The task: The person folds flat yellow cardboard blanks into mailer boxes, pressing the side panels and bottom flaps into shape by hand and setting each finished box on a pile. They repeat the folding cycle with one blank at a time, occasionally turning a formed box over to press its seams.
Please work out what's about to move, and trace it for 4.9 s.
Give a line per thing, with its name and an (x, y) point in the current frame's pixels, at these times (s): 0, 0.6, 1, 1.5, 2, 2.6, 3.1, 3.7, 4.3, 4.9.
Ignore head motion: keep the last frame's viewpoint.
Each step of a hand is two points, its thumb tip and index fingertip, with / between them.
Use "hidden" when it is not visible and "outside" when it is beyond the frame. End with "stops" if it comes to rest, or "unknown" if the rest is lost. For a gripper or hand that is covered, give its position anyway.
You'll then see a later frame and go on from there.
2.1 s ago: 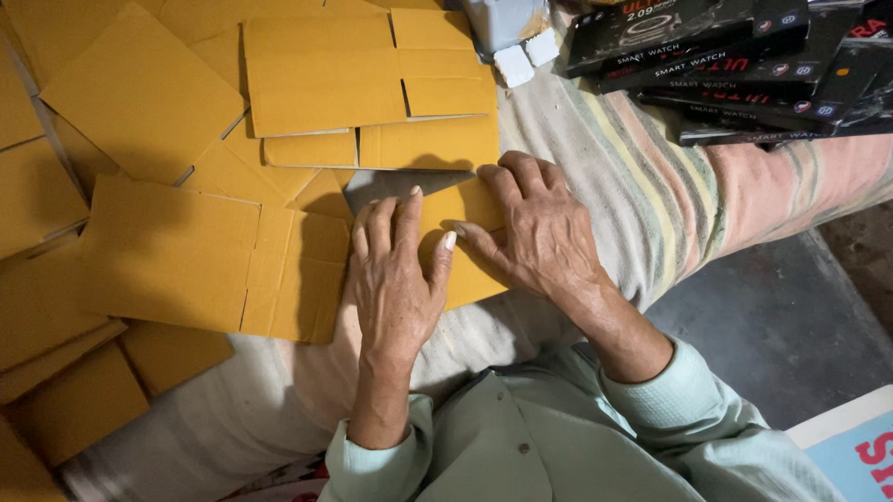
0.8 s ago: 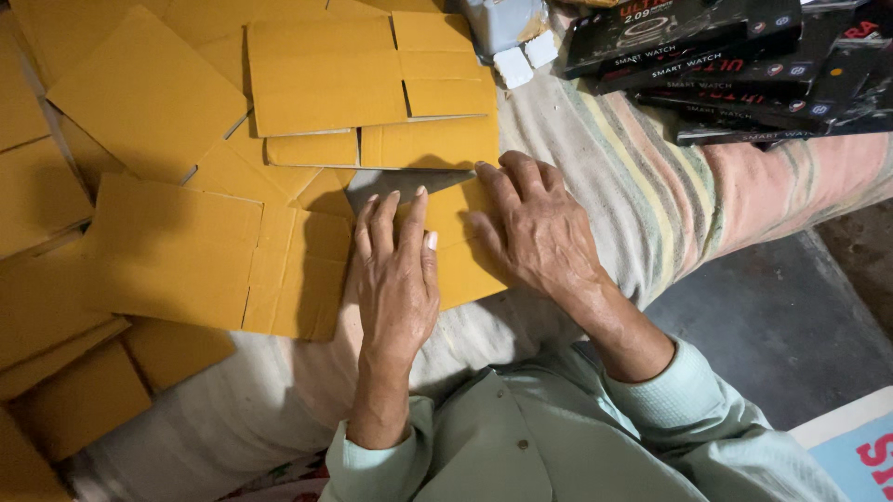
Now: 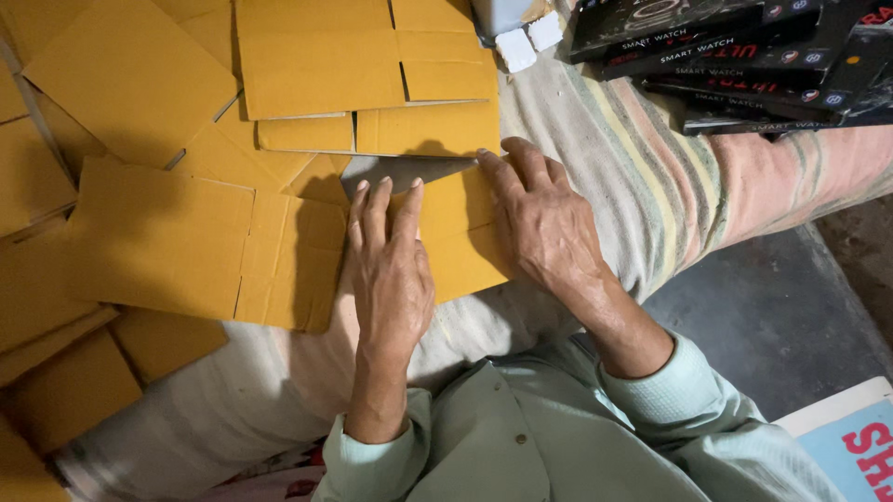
left hand: (415, 240)/(414, 183) (431, 231)/(411, 187) (416, 239)/(413, 186) (422, 232)/(411, 187) (422, 229)/(413, 187) (446, 247)/(414, 188) (457, 244)/(411, 187) (428, 236)/(391, 182) (415, 245)/(377, 192) (411, 247)/(373, 198)
right hand: (498, 204)/(487, 146) (478, 213)/(492, 153) (497, 200)/(489, 147) (479, 216)/(489, 156) (471, 215)/(486, 151) (470, 231)/(470, 154) (462, 223)/(470, 151) (476, 213)/(484, 145) (492, 213)/(496, 151) (485, 220)/(494, 155)

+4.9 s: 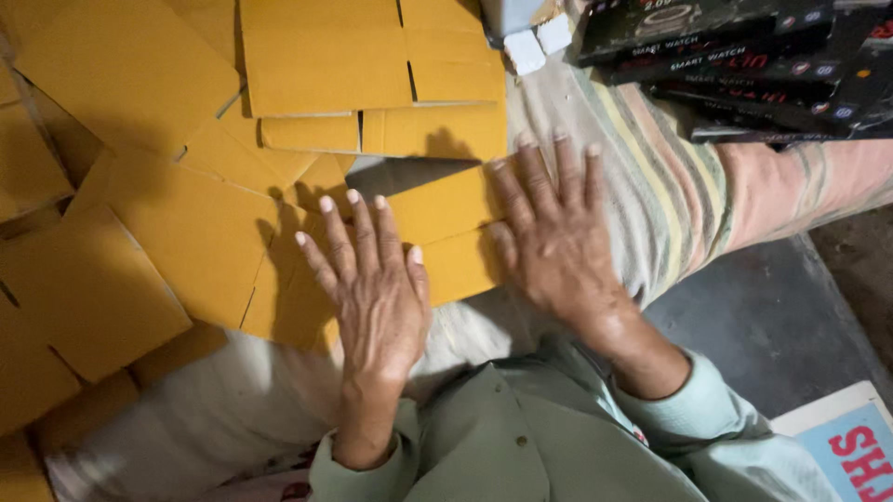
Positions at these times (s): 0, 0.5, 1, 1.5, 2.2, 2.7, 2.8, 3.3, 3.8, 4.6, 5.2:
left hand: (415, 250)/(377, 200) (408, 251)/(374, 198) (412, 236)/(382, 188) (403, 243)/(372, 197) (434, 205)/(412, 163) (433, 203)/(424, 175) (428, 196)/(419, 181) (441, 194)/(422, 192) (441, 199)/(417, 164) (439, 224)/(386, 183) (423, 221)/(387, 184)
right hand: (491, 224)/(501, 159) (491, 223)/(499, 157) (483, 207)/(489, 145) (499, 204)/(502, 144) (448, 217)/(441, 162) (440, 207)/(433, 171) (450, 201)/(454, 189) (452, 186)/(471, 175) (470, 201)/(493, 135) (501, 191)/(503, 144) (498, 188)/(508, 144)

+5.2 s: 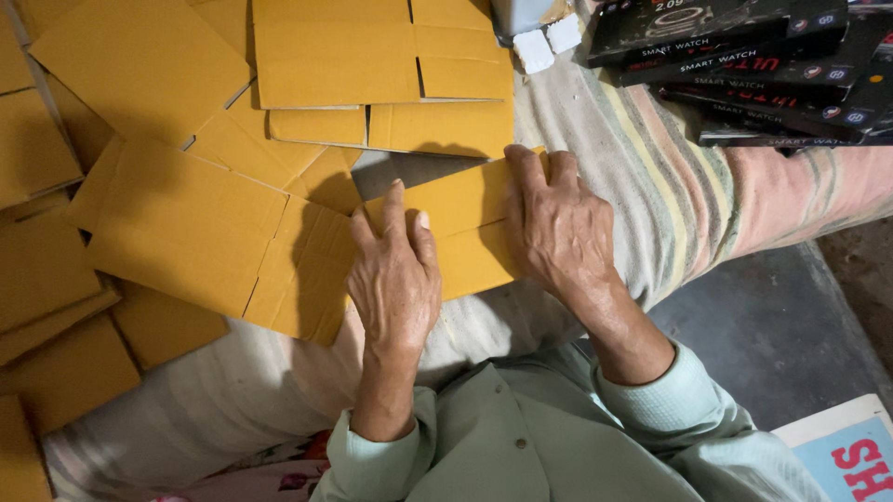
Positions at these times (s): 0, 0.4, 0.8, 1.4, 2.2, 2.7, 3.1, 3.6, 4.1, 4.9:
yellow cardboard mailer box: (465, 231) (465, 232) (464, 232) (464, 233) (462, 234) (469, 238) (449, 224) (477, 251) (470, 222) (465, 218)
left hand: (427, 216)/(392, 179) (423, 217)/(391, 182) (418, 216)/(394, 184) (423, 217)/(394, 188) (427, 224)/(362, 187) (412, 251)/(391, 228) (405, 287)/(384, 216) (458, 316)/(465, 287) (470, 307)/(440, 234) (360, 278)/(448, 248)
right hand: (503, 185)/(514, 142) (502, 185)/(512, 144) (516, 193)/(520, 151) (503, 196)/(520, 155) (504, 200)/(541, 138) (521, 218)/(549, 165) (542, 238)/(533, 199) (620, 264)/(574, 202) (593, 259)/(565, 187) (548, 239)/(550, 235)

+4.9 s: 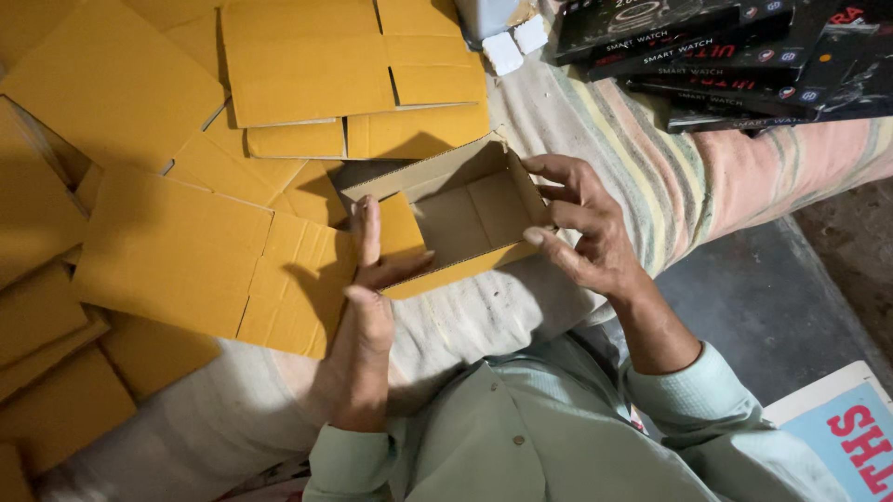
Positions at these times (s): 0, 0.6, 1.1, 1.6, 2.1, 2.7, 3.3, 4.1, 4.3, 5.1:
left hand: (350, 288)/(436, 252) (333, 259)/(383, 191) (398, 233)/(351, 177) (333, 260)/(351, 198) (417, 237)/(378, 192) (412, 193)/(391, 189) (449, 187)/(429, 186) (413, 189)/(396, 195) (402, 190)/(385, 196) (426, 205)/(410, 169)
right hand: (532, 234)/(534, 231) (514, 224)/(511, 187) (491, 199)/(503, 136) (438, 247)/(465, 172) (442, 221)/(456, 159) (465, 184)/(470, 138) (454, 185)/(468, 158) (434, 186)/(452, 166) (453, 178)/(475, 163) (440, 204)/(449, 190)

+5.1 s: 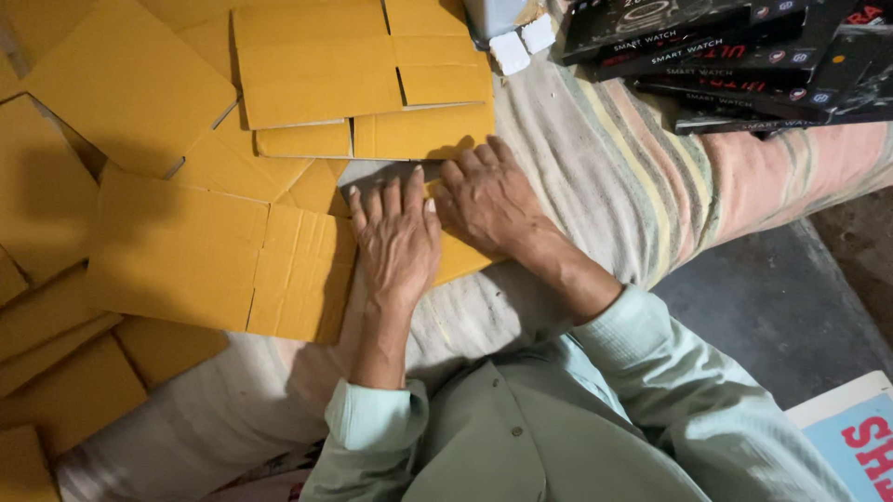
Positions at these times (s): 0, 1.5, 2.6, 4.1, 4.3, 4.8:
left hand: (431, 204)/(416, 167) (418, 195)/(403, 174) (422, 190)/(395, 173) (428, 208)/(387, 186) stops
right hand: (445, 202)/(455, 189) (429, 199)/(441, 171) (429, 190)/(457, 151) (485, 172)/(506, 118) (425, 197)/(443, 137) (468, 181)/(487, 131)

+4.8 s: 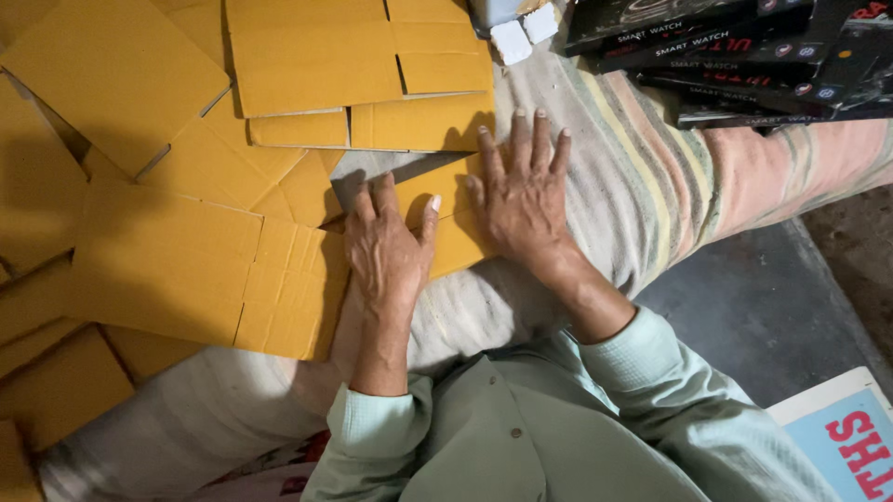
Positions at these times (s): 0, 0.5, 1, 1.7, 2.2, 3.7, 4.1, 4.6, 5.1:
left hand: (428, 204)/(385, 177) (417, 199)/(385, 175) (407, 200)/(385, 172) (417, 212)/(387, 173) (429, 210)/(395, 174) (401, 241)/(366, 199) (430, 199)/(407, 160) (410, 189)/(399, 191) (410, 195)/(372, 171)
right hand: (467, 174)/(486, 122) (441, 187)/(449, 130) (406, 204)/(415, 149) (417, 212)/(424, 158) (442, 200)/(452, 143) (480, 208)/(485, 153) (437, 202)/(443, 148) (411, 198)/(423, 171) (468, 168)/(481, 126)

